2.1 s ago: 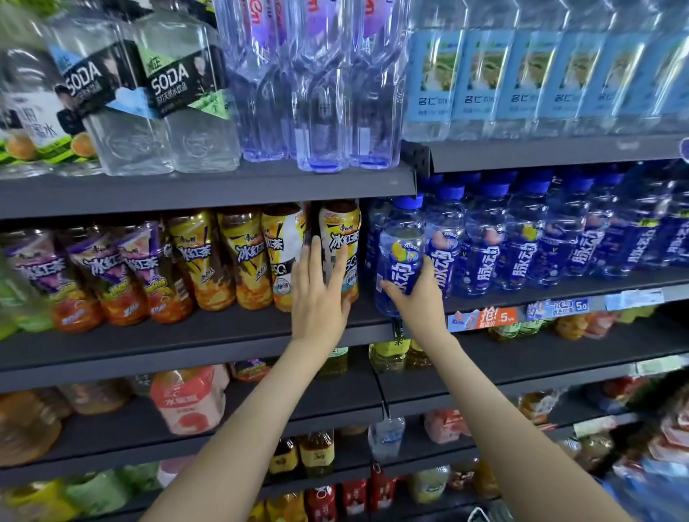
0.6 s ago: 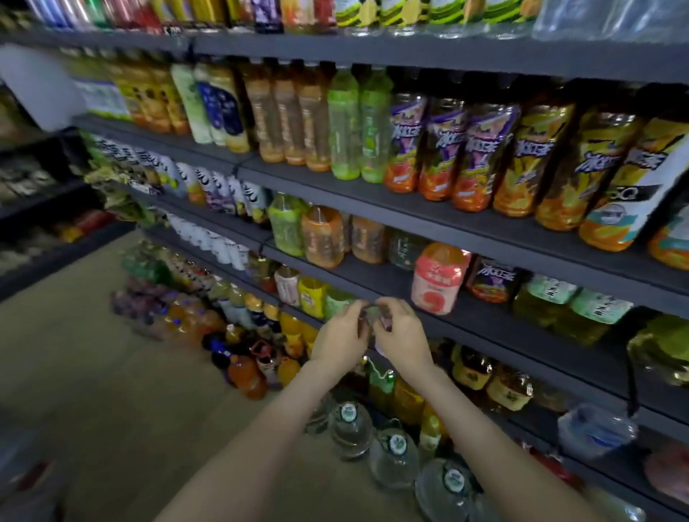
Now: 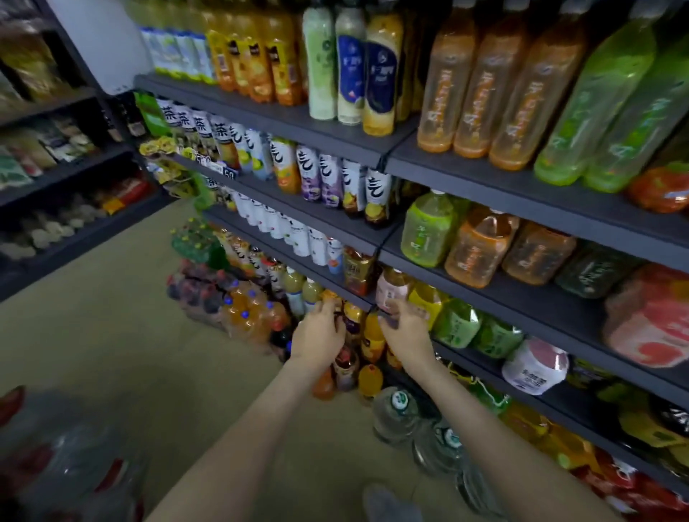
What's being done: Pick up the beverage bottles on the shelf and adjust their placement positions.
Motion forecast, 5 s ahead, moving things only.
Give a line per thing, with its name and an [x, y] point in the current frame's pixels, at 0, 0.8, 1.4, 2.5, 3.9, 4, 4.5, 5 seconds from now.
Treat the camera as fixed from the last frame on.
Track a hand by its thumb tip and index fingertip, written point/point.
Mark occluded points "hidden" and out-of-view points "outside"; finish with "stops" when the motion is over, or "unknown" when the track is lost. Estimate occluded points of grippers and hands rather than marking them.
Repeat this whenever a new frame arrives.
dark drink bottle with yellow cap: [654, 424] [654, 424] [654, 424] [654, 424] outside outside outside outside
left hand: [338, 317]/[335, 304] [330, 288]/[334, 278] [393, 355]/[400, 344] [638, 460]/[631, 435] outside outside outside outside
right hand: [380, 316]/[386, 302] [343, 293]/[357, 288] [402, 365]/[419, 361] [675, 489]/outside outside outside outside outside

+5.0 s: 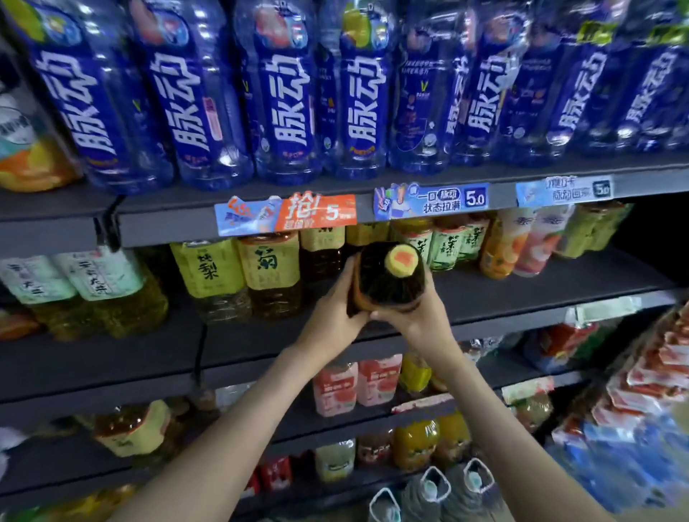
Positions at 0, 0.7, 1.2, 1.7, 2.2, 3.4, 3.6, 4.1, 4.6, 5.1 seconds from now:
dark drink bottle with yellow cap: [389, 278] [382, 260] stops
amber tea bottle with yellow cap: [135, 428] [135, 428] [135, 428] [135, 428] [133, 424] [164, 405] [391, 303] [373, 304] [357, 289] [335, 267]
left hand: [378, 306]/[363, 248] [372, 292]/[345, 264] [167, 496]/[169, 483] [45, 509]/[43, 497] [114, 494]/[98, 445] [157, 472]/[149, 336] [384, 324]/[357, 247] [387, 325]/[344, 264] [365, 316]/[332, 262] [310, 295]/[304, 293]
right hand: [370, 309]/[400, 255] [397, 285]/[410, 260] [236, 467]/[238, 441] [96, 478]/[165, 440] [99, 454]/[154, 422] [82, 505]/[206, 408] [365, 366]/[396, 259] [366, 345]/[379, 268] [361, 317]/[373, 277] [344, 296]/[361, 274]

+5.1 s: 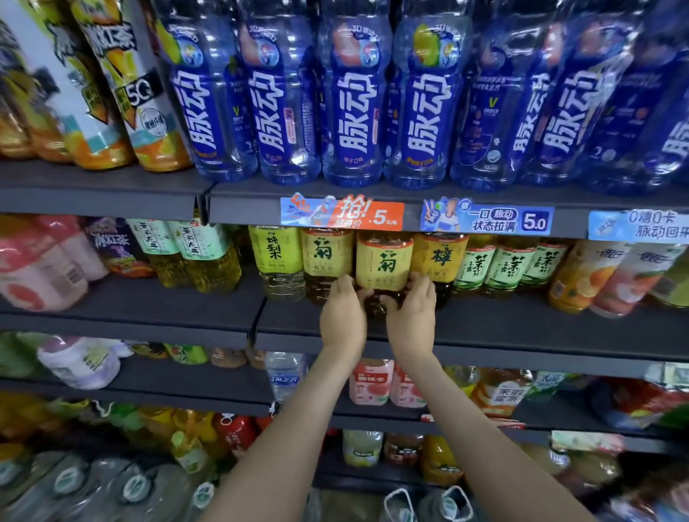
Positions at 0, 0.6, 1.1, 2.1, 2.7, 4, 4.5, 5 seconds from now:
amber tea bottle with yellow cap: [383, 267] [371, 273] stops
clear soda bottle with yellow label: [463, 382] [463, 382] [463, 382] [620, 404] outside outside outside hidden
left hand: [356, 288]/[352, 285] [438, 376]/[435, 358] [474, 416]/[445, 376] [635, 452]/[582, 367] outside unknown
right hand: [388, 296]/[409, 278] [455, 400]/[467, 373] [513, 429]/[533, 417] [610, 443]/[602, 394] outside outside outside outside

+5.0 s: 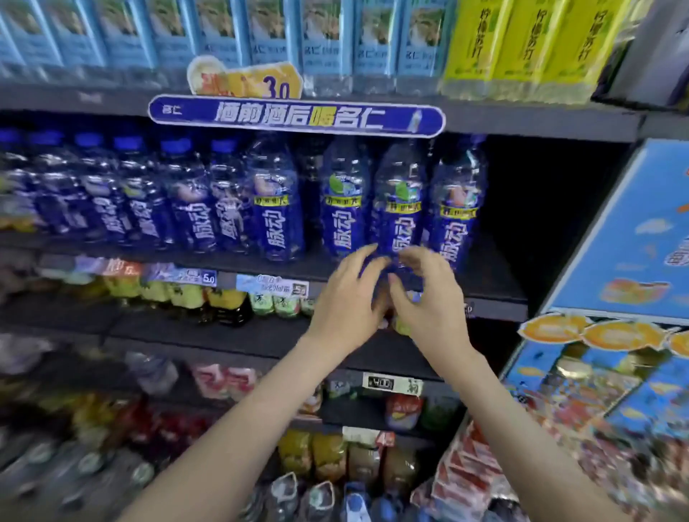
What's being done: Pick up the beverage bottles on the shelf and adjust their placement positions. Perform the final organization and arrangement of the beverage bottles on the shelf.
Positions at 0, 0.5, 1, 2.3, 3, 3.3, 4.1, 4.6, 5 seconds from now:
brown jasmine tea bottle with white label: [310, 401] [310, 401] [310, 401] [303, 390] [294, 389] [294, 389] hidden hidden hidden
left hand: [382, 290]/[382, 263] [244, 400]/[243, 380] [214, 427]/[220, 408] [287, 412]/[288, 378] [211, 447]/[220, 435] [100, 446]/[116, 434] outside outside outside
right hand: [391, 279]/[398, 254] [299, 400]/[306, 386] [264, 435]/[284, 430] [301, 398]/[323, 387] [216, 445]/[222, 428] [107, 445]/[107, 438] outside outside outside

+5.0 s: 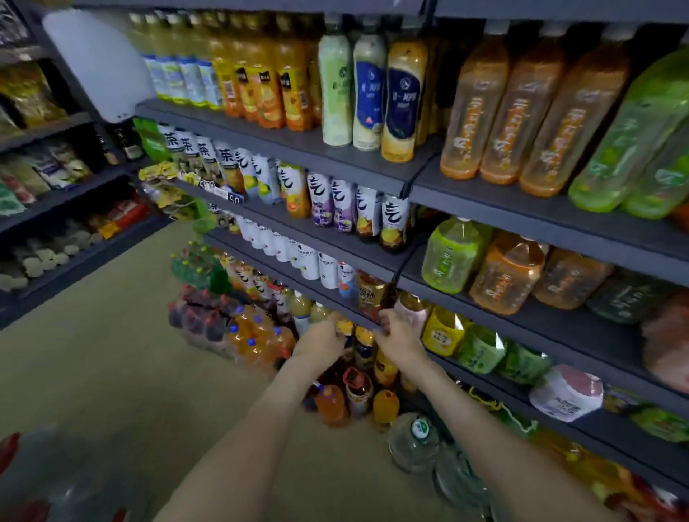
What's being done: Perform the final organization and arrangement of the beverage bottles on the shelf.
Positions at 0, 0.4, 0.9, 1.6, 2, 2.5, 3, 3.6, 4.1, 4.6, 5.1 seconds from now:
left hand: [337, 330]/[338, 312] [318, 292]/[327, 279] [263, 205]/[272, 198] [223, 99]/[213, 82] [237, 105]/[232, 90] [239, 111]/[221, 79] [254, 97]/[231, 51] outside outside outside [252, 158]/[266, 141]
right hand: [373, 328]/[378, 312] [345, 293]/[354, 283] [278, 208]/[282, 198] [254, 105]/[273, 96] [261, 109]/[283, 107] [274, 103]/[292, 100] [275, 99]/[295, 79] outside outside outside [262, 163]/[272, 150]

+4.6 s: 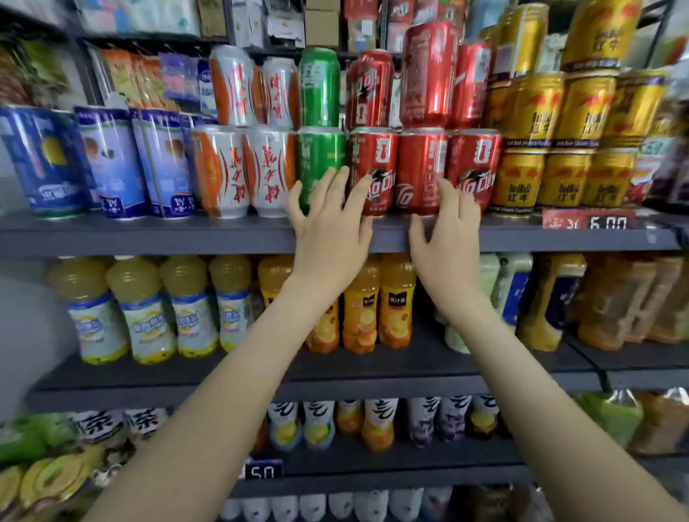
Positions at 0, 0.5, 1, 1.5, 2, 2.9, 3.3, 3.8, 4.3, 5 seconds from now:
large green tea bottle with white cap: [610, 415] [610, 415] [610, 415] [610, 415] [602, 417] [580, 405] [580, 405] [580, 405] [580, 405] hidden
large orange honey tea bottle: [662, 422] [662, 422] [662, 422] [662, 422] [657, 415] [643, 416] stops
pink peach oolong bottle: [528, 496] [528, 496] [528, 496] [528, 496] [529, 493] [530, 489] [530, 482] [538, 497] stops
left hand: [365, 216]/[363, 176] [436, 420]/[438, 386] outside/[545, 480] [627, 476]/[582, 438] [633, 430]/[586, 424] [572, 519]/[532, 497] [564, 504]/[523, 489] [629, 521]/[611, 502] [666, 493]/[669, 467] [673, 500]/[671, 473]
right hand: [419, 213]/[443, 176] [452, 422]/[454, 396] outside/[645, 509] outside [639, 430]/[675, 406] [593, 521]/[606, 490] [561, 514]/[599, 490] [613, 519]/[626, 495] [672, 501]/outside outside

